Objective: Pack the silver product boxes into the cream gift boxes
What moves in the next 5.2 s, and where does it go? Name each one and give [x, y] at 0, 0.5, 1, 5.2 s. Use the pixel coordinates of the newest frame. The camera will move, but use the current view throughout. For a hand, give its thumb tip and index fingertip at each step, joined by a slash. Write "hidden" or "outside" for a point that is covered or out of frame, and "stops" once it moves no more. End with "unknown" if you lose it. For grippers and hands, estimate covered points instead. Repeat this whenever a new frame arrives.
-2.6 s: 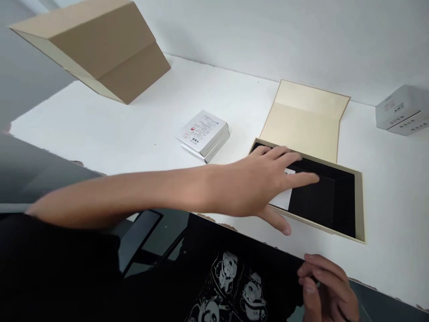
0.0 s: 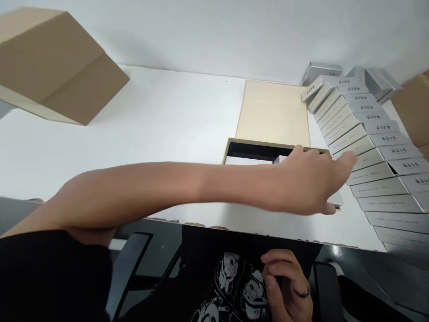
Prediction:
cream gift box: [276, 154] [276, 154] [276, 154] outside
silver product box: [310, 179] [306, 185] [298, 185] hidden
silver product box: [247, 162] [247, 162] [253, 179] hidden
left hand: [335, 210]/[342, 177] [289, 218]/[291, 172] [246, 209]/[263, 175] outside
right hand: [270, 275]/[266, 278] [270, 276]/[268, 276] [288, 221]/[276, 185] unknown

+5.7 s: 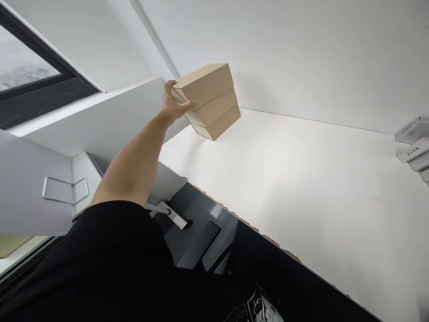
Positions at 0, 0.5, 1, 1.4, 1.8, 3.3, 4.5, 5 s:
cream gift box: [212, 82] [226, 80] stops
row of silver product boxes: hidden outside outside outside outside outside [350, 146] [342, 141]

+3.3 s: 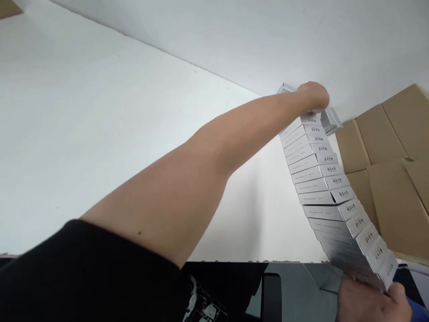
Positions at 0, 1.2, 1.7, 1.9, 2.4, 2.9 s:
row of silver product boxes: [325, 188] [234, 112] [227, 106] [230, 106] [214, 139] [214, 139]

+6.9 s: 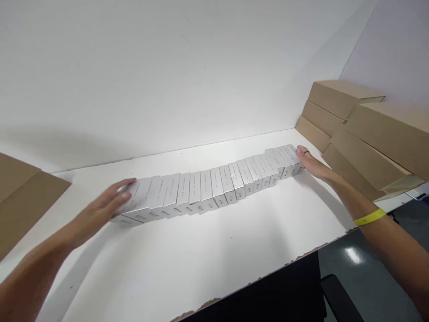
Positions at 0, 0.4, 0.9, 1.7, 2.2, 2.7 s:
row of silver product boxes: [214, 186] [219, 187] [223, 188] [222, 186] [224, 174] [222, 140]
pair of silver product boxes: [292, 158] [291, 158] [291, 154] [274, 153] hidden hidden
left hand: [128, 183]/[130, 178] [156, 216]/[131, 205] [144, 219]/[128, 195] [184, 215]/[160, 179] [186, 194]/[178, 175] [195, 153]/[187, 140]
right hand: [295, 149]/[293, 148] [282, 194]/[289, 160] [292, 186]/[285, 163] [264, 183]/[264, 160] [255, 177]/[256, 158] [243, 145]/[248, 132]

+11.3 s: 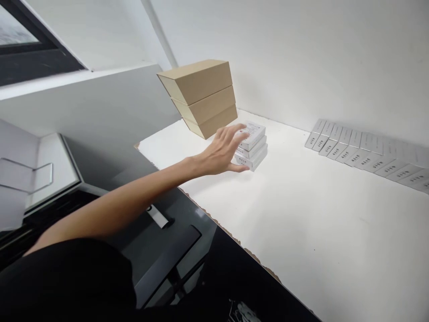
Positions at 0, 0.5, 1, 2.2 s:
left hand: [249, 166]/[252, 136] [250, 224]/[255, 227] [260, 231]/[268, 218] [265, 223]/[264, 224]

